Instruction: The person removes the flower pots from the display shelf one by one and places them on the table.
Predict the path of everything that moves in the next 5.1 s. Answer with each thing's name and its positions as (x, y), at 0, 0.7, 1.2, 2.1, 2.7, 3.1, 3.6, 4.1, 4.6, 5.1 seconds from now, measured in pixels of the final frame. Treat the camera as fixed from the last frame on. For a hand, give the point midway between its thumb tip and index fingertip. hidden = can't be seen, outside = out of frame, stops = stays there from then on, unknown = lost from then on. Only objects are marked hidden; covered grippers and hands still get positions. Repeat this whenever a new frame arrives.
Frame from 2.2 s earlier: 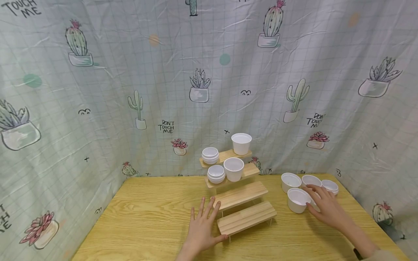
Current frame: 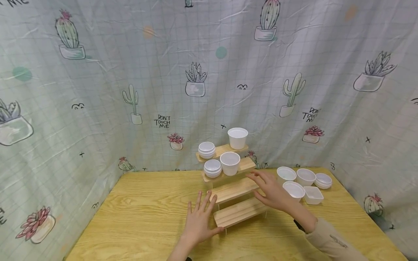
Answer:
white tapered round pot: (230, 163) (230, 163) (230, 163) (230, 164) (230, 164) (231, 164) (236, 165) (246, 172) (254, 180) (266, 187)
right hand: (248, 183) (238, 173) (233, 168) (224, 162) (223, 162) (224, 162) (229, 164) (238, 171) (246, 179) (258, 188)

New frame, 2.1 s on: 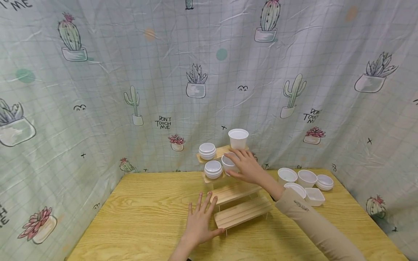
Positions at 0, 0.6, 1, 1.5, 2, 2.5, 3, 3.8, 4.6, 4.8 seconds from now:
white tapered round pot: (231, 165) (231, 165) (232, 165) (237, 166) (247, 173) (255, 180) (266, 188) (292, 200) (322, 200) (328, 199)
right hand: (224, 163) (223, 163) (224, 163) (229, 165) (239, 172) (246, 180) (258, 189) (282, 199) (314, 199) (318, 199)

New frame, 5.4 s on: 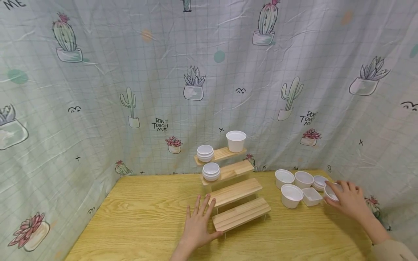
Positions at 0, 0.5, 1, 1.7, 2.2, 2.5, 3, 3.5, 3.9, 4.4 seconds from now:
right hand: (323, 191) (324, 191) (322, 194) (321, 195) (318, 195) (306, 191) (282, 191) (264, 189) (248, 187) (231, 184)

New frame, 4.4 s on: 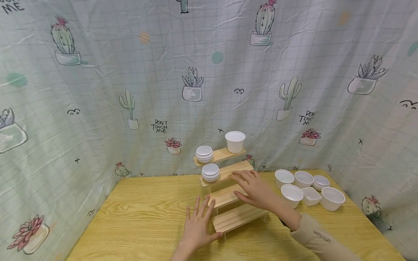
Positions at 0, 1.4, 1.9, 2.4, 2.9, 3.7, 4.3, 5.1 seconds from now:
small white ribbed pot: (210, 173) (210, 173) (210, 173) (213, 173) (218, 176) (232, 185) (244, 194) (261, 202)
right hand: (230, 185) (203, 178) (203, 179) (206, 179) (211, 181) (224, 192) (235, 200) (251, 206)

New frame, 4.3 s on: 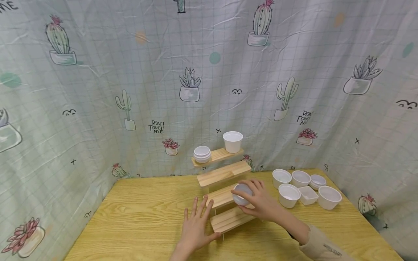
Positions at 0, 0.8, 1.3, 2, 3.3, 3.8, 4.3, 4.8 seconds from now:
small white ribbed pot: (242, 194) (259, 202) (270, 205) (285, 211) (294, 217) stops
right hand: (234, 201) (249, 206) (261, 209) (275, 214) (284, 223) stops

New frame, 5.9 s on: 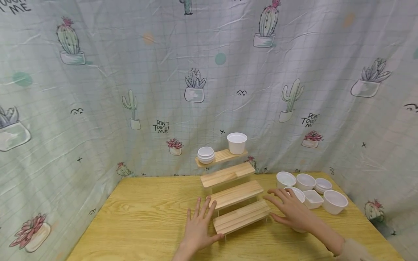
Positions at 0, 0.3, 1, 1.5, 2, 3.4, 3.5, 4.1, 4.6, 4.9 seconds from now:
small white ribbed pot: (206, 154) (206, 154) (206, 154) (206, 154) (206, 154) (206, 155) (206, 155) (208, 159) (213, 162) (219, 168)
right hand: (265, 206) (253, 198) (231, 185) (216, 174) (204, 161) (198, 160) (198, 160) (200, 163) (206, 168) (211, 173)

